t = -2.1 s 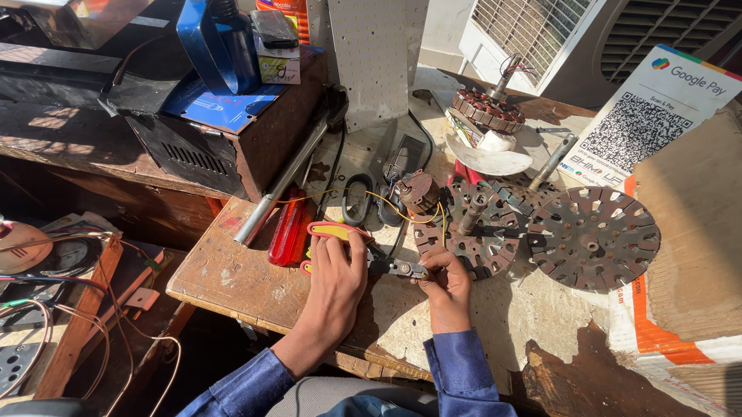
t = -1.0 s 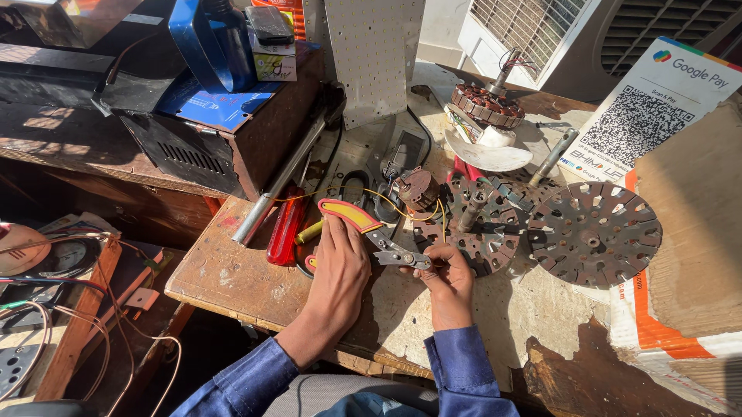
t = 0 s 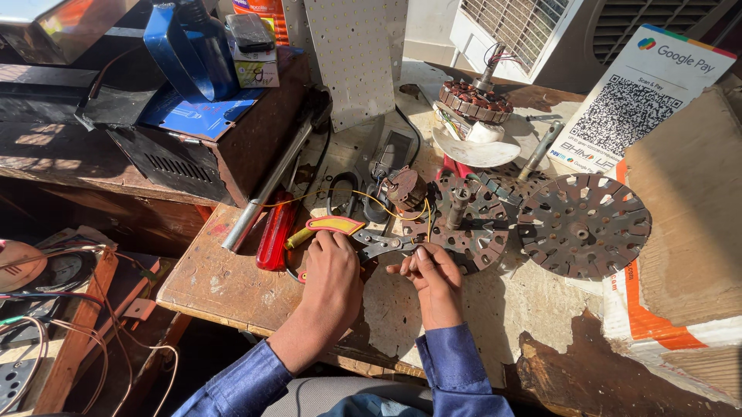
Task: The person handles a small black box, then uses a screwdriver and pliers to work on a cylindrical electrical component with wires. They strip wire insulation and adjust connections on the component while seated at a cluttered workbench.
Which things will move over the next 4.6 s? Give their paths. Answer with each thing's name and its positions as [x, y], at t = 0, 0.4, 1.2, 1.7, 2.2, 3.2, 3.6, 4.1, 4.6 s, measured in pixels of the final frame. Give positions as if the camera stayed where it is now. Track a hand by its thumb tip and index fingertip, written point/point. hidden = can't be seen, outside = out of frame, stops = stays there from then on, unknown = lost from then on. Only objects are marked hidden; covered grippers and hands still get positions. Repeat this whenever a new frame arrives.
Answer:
red and yellow wire stripper pliers: [363, 242] [364, 242] [370, 239] [375, 239] [379, 244] [379, 262] [380, 266] [373, 264] [369, 265]
left hand: [355, 274]/[335, 247] [352, 280]/[335, 255] [349, 264]/[342, 238] [352, 274]/[352, 235] [355, 278]/[365, 233] [354, 282]/[375, 251] [353, 285]/[387, 221] [365, 292]/[371, 221] [367, 292]/[367, 234]
right hand: [422, 253]/[412, 251] [420, 254]/[412, 250] [426, 255]/[422, 248] [426, 254]/[423, 246] [429, 252]/[421, 249] [426, 263]/[412, 254] [432, 263]/[419, 262] stops

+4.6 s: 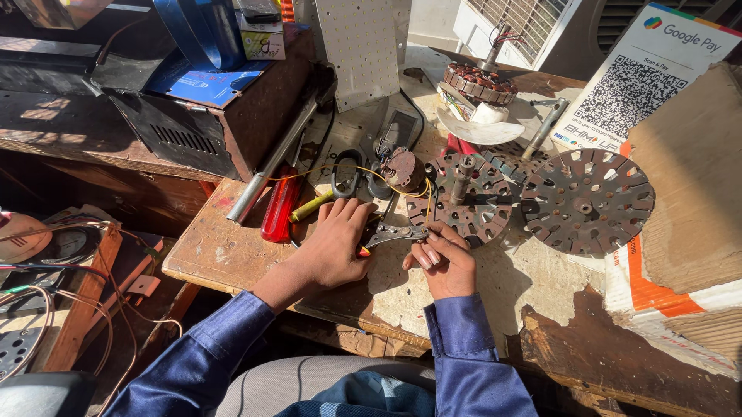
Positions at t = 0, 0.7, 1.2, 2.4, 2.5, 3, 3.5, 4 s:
red and yellow wire stripper pliers: [373, 233] [373, 232] [379, 233] [342, 192] [342, 178] [346, 169] [334, 165] [334, 165]
left hand: [371, 261]/[371, 204] [373, 258]/[363, 218] [368, 246]/[366, 187] [347, 225]/[316, 150] [338, 211]/[316, 137] [333, 173]/[340, 109] [401, 224]/[445, 184] [388, 228]/[421, 199]
right hand: [437, 234]/[426, 232] [433, 229]/[421, 226] [402, 236]/[413, 235] [422, 220]/[409, 220] [421, 223]/[409, 220] [424, 221]/[418, 224] [421, 222]/[414, 223] [420, 229]/[416, 230]

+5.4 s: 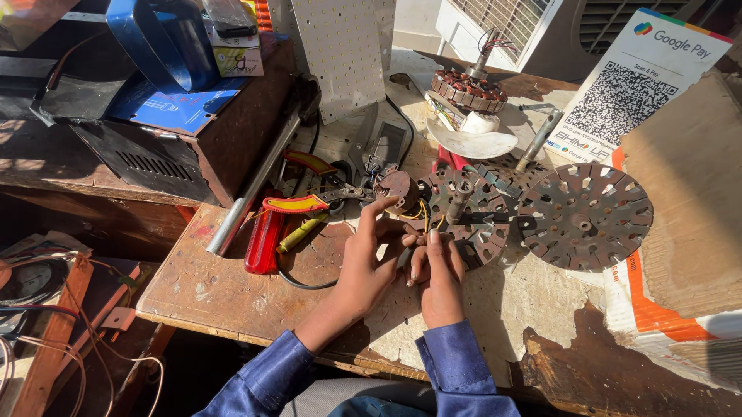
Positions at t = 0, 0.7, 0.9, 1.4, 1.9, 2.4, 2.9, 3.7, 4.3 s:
red and yellow wire stripper pliers: [325, 191] [325, 191] [325, 191] [325, 191] [325, 191] [332, 188] [319, 189] [364, 227] [371, 273]
left hand: [403, 246]/[396, 196] [408, 237]/[403, 215] [408, 236]/[400, 211] [388, 232]/[354, 204] [372, 245]/[360, 218] [329, 220]/[329, 170] [302, 189]/[327, 140] [350, 280]/[400, 214] [364, 339]/[392, 212]
right hand: [433, 236]/[418, 244] [422, 246]/[411, 254] [417, 249]/[408, 260] [402, 250]/[406, 268] [418, 251]/[398, 260] [415, 251]/[401, 235] [417, 251]/[403, 235] stops

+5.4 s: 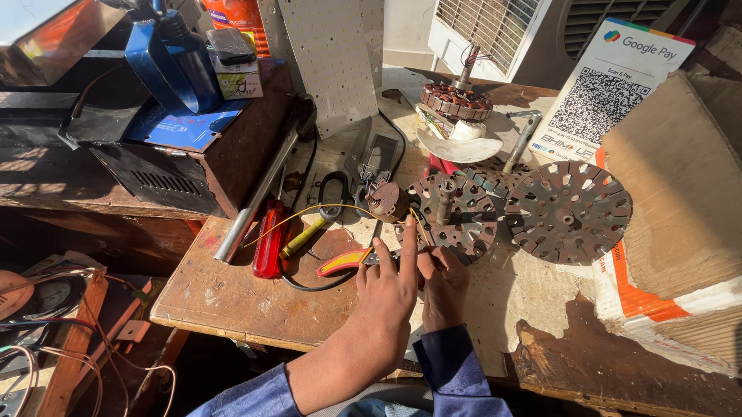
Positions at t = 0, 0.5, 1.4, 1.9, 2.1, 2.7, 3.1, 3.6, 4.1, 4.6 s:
left hand: [393, 318]/[402, 221] [389, 304]/[392, 214] [360, 304]/[383, 240] [359, 303]/[384, 223] [355, 297]/[380, 215] [357, 294]/[373, 228] [357, 286]/[368, 229] [343, 287]/[353, 222] [348, 310]/[357, 246] [341, 300]/[365, 230]
right hand: [423, 255]/[419, 254] [420, 254]/[419, 255] [410, 255]/[410, 256] [408, 257]/[407, 259] [411, 261]/[406, 257] [411, 261]/[408, 261] [411, 259]/[406, 260] [399, 260]/[395, 255] [405, 260]/[400, 254] [401, 267]/[391, 262]

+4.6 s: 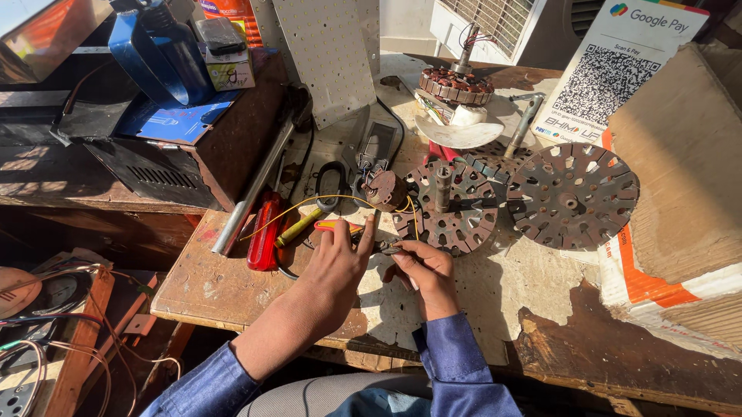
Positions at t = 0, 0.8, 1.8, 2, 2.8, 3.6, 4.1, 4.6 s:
red and yellow wire stripper pliers: [357, 240] [362, 241] [362, 243] [362, 243] [361, 245] [360, 247] [362, 238] [366, 226]
left hand: [340, 291]/[362, 219] [344, 276]/[376, 220] [346, 278]/[370, 242] [348, 274]/[369, 248] [352, 271]/[371, 253] [343, 268]/[371, 217] [339, 283]/[362, 217] [358, 254]/[351, 204]
right hand: [399, 256]/[390, 252] [407, 251]/[402, 258] [410, 253]/[403, 258] [410, 253]/[402, 257] [409, 254]/[404, 261] [406, 254]/[401, 261] [402, 257]/[398, 262] [401, 252]/[393, 260]

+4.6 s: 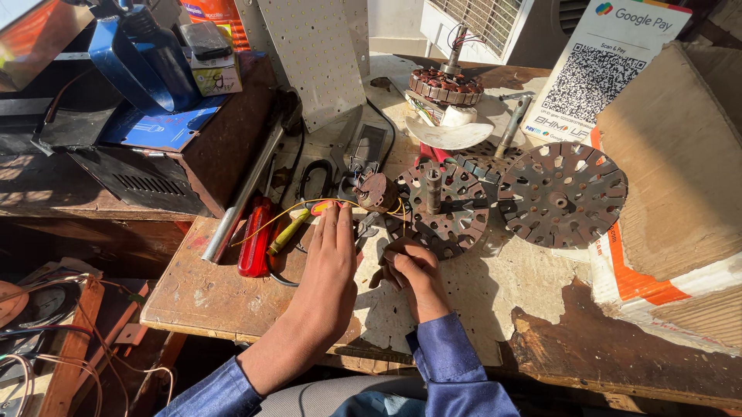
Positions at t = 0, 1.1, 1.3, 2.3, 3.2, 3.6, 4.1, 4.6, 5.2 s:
red and yellow wire stripper pliers: [358, 229] [352, 243] [353, 244] [359, 244] stops
left hand: [351, 258]/[343, 208] [341, 282]/[358, 239] [343, 280]/[359, 239] [344, 268]/[354, 242] [360, 262]/[366, 232] [360, 263]/[366, 234] [358, 261]/[354, 239] [357, 259]/[352, 237] [352, 263]/[350, 238]
right hand: [395, 254]/[387, 263] [401, 244]/[404, 238] [402, 244]/[404, 239] [401, 243]/[403, 236] [404, 243]/[402, 236] [401, 246]/[399, 240] stops

